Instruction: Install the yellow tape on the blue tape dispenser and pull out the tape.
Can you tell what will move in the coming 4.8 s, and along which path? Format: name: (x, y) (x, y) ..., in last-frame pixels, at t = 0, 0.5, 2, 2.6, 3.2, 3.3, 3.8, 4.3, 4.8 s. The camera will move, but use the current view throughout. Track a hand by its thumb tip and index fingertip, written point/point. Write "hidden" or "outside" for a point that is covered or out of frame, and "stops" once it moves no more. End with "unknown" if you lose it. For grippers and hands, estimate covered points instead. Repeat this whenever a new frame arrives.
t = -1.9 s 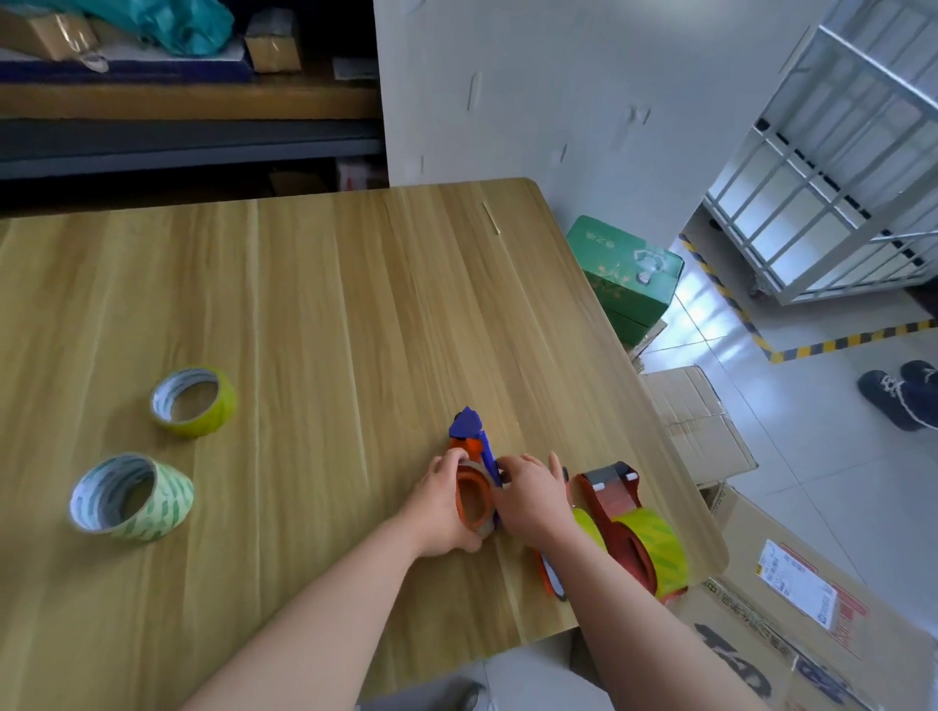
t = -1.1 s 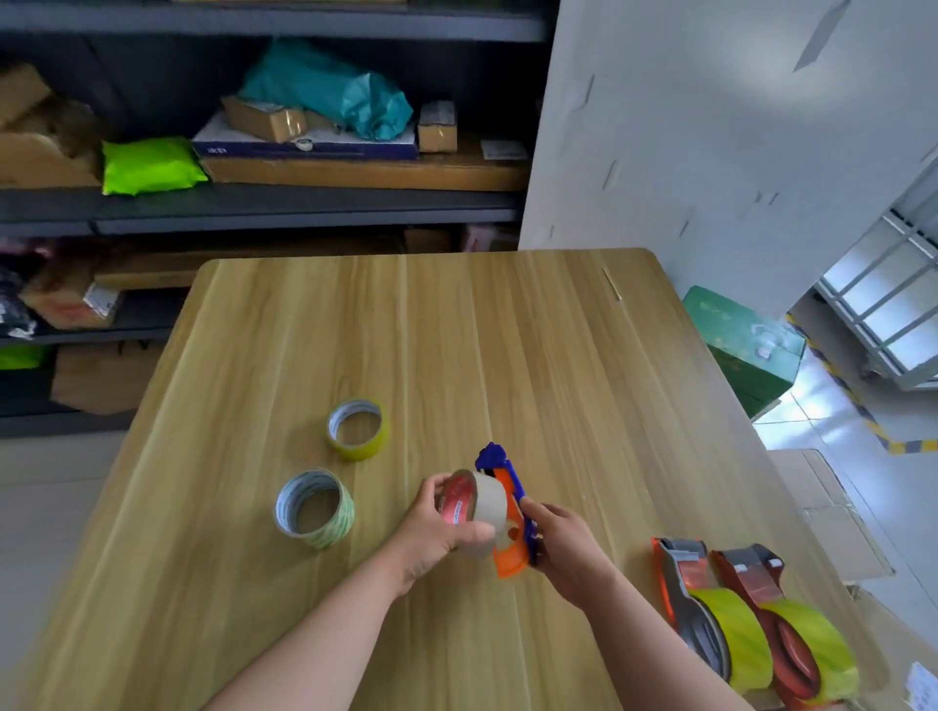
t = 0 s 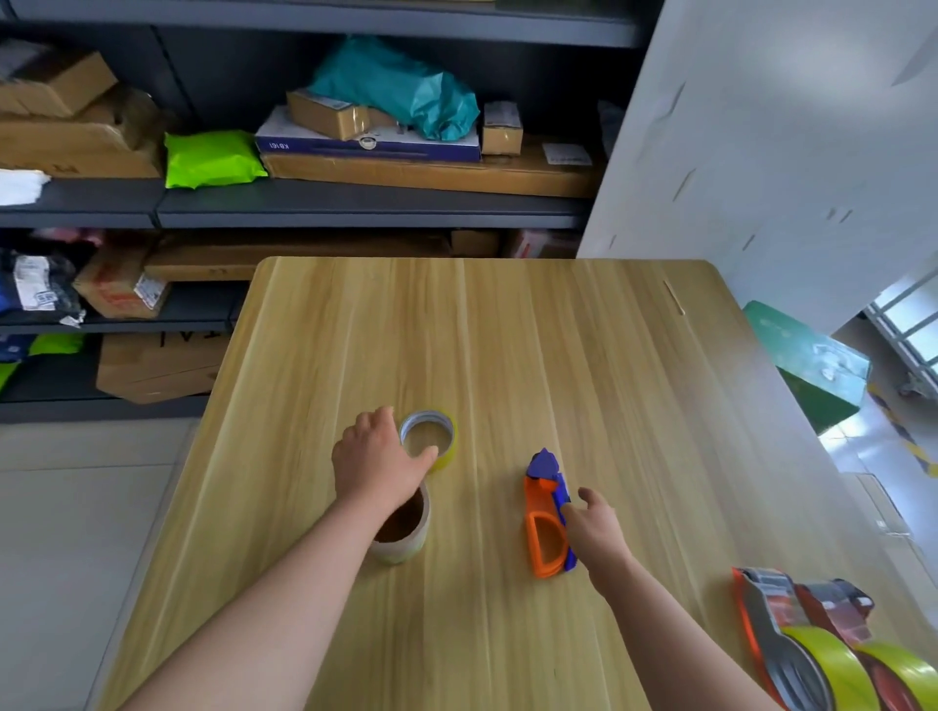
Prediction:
blue and orange tape dispenser: (548, 513) (564, 506) (564, 506) (564, 506) (564, 506) (564, 506) (566, 489) (563, 481) (579, 468)
yellow tape roll: (429, 437) (426, 437) (557, 527) (573, 568) (568, 562) (562, 555) (530, 532) (536, 528) (541, 508)
left hand: (435, 442)/(385, 407) (434, 465)/(405, 415) (522, 481)/(528, 492) (523, 545)/(561, 529) (557, 535)/(546, 522) (546, 537)/(538, 519) (507, 510)/(497, 499) (524, 502)/(528, 507) (541, 466)/(518, 472)
right hand: (570, 507)/(579, 488) (555, 476)/(553, 464) (565, 508)/(544, 507) (574, 530)/(558, 534) (568, 513)/(571, 525) (571, 504)/(565, 517) (573, 504)/(564, 513) (569, 489)/(552, 495) (586, 480)/(571, 494)

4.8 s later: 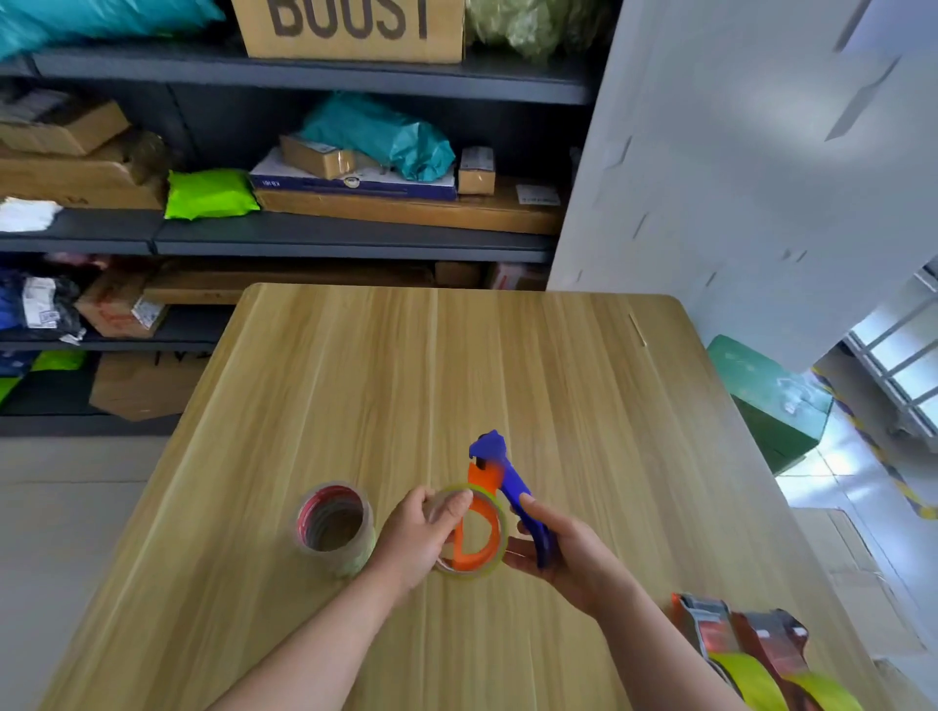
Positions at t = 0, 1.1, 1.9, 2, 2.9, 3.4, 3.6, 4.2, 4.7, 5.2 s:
blue and orange tape dispenser: (498, 491) (520, 516) (506, 554) (508, 550) (503, 547) (530, 539) (525, 537) (512, 533) (537, 489) (546, 454)
yellow tape roll: (469, 529) (522, 540) (569, 572) (571, 569) (576, 573) (605, 564) (601, 566) (566, 571) hidden hidden
left hand: (465, 488)/(447, 493) (475, 516)/(485, 495) (446, 423)/(446, 419) (448, 419)/(444, 415) (422, 313)/(424, 313) (407, 324)/(407, 324) (398, 326)/(395, 324) (401, 333)/(392, 307) (436, 371)/(441, 339) (488, 490)/(516, 456)
right hand: (510, 503)/(502, 516) (543, 498)/(511, 509) (567, 538)/(513, 529) (560, 534)/(512, 526) (571, 528)/(523, 528) (607, 521)/(549, 514) (599, 517)/(550, 523) (545, 531)/(537, 483) (532, 523)/(576, 495) (528, 484)/(580, 476)

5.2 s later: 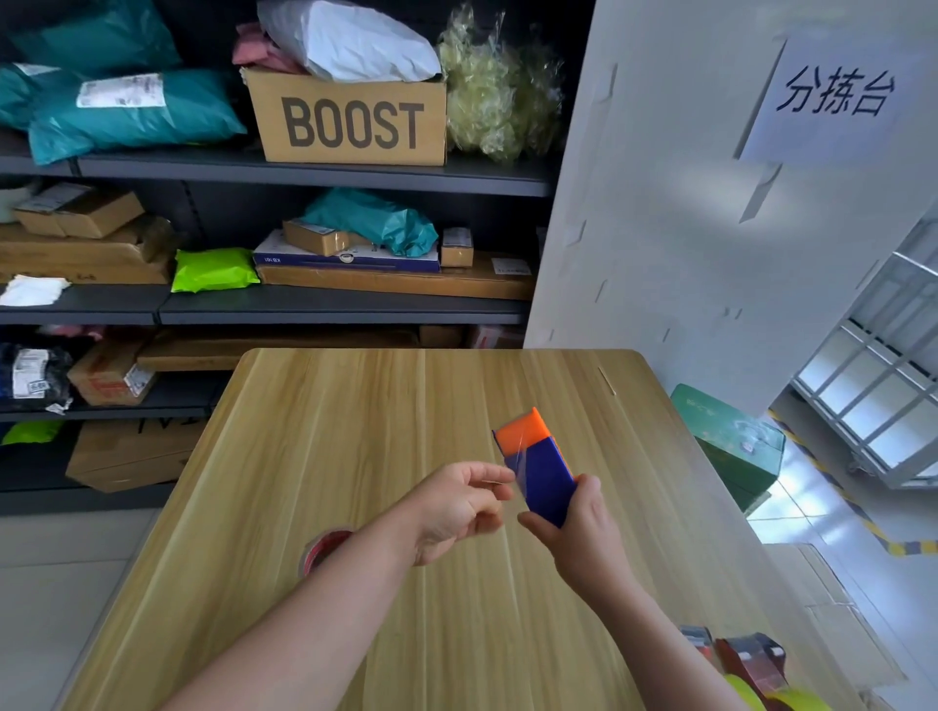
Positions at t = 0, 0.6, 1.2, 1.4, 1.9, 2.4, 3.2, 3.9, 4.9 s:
blue and orange tape dispenser: (538, 468) (549, 485) (575, 524) (576, 528) (583, 527) (584, 489) (554, 447) (521, 451) (551, 497)
yellow tape roll: hidden hidden (586, 569) (583, 571) (589, 568) hidden hidden hidden (580, 530)
left hand: (492, 513)/(512, 486) (472, 459)/(478, 455) (404, 452)/(400, 432) (411, 433)/(405, 418) (401, 375)/(393, 366) (482, 411)/(478, 387) (533, 471)/(517, 457) (521, 476)/(520, 490) (513, 560)/(504, 546)
right hand: (523, 513)/(565, 502) (564, 536)/(580, 503) (598, 574)/(599, 531) (600, 581)/(600, 542) (606, 582)/(612, 552) (574, 526)/(606, 522) (549, 490)/(551, 476) (543, 495)/(528, 467) (560, 507)/(571, 524)

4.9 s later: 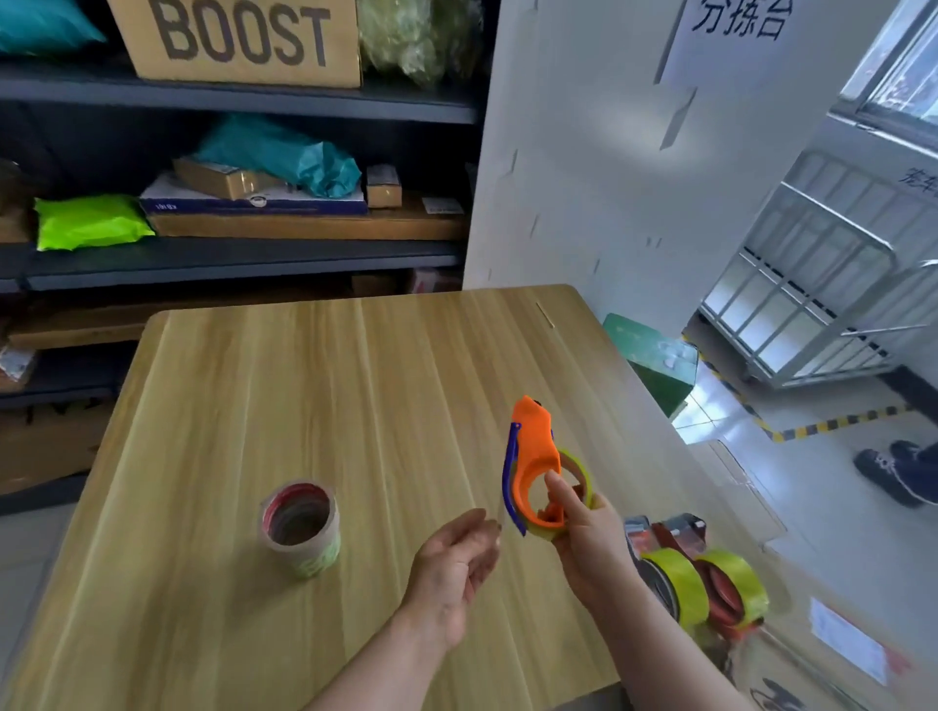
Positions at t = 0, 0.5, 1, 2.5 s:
blue and orange tape dispenser: (532, 465) (575, 562) (604, 621) (626, 656)
yellow tape roll: (561, 493) (611, 576) (626, 634) (641, 680)
left hand: (500, 527)/(490, 516) (562, 662)/(561, 666) outside outside
right hand: (542, 472)/(552, 488) (581, 571)/(607, 568) (616, 621)/(622, 614) (631, 676)/(637, 644)

